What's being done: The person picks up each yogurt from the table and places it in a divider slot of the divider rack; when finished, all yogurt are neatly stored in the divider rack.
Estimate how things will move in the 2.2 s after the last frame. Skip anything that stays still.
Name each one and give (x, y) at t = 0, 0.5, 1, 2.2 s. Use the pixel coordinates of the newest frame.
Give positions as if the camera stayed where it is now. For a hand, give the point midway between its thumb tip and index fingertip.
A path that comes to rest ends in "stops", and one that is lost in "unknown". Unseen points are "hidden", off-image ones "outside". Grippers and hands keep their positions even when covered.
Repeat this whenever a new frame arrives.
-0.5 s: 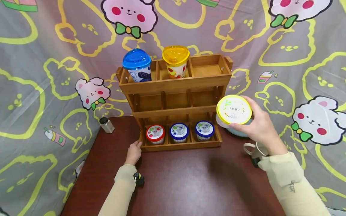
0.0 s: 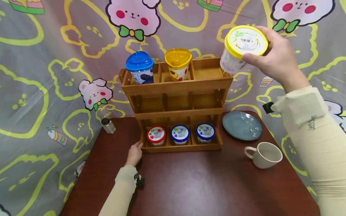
white yogurt cup with yellow-rimmed lid: (242, 48) (223, 46) (213, 63) (213, 65)
right hand: (248, 43) (228, 38) (215, 55) (215, 59)

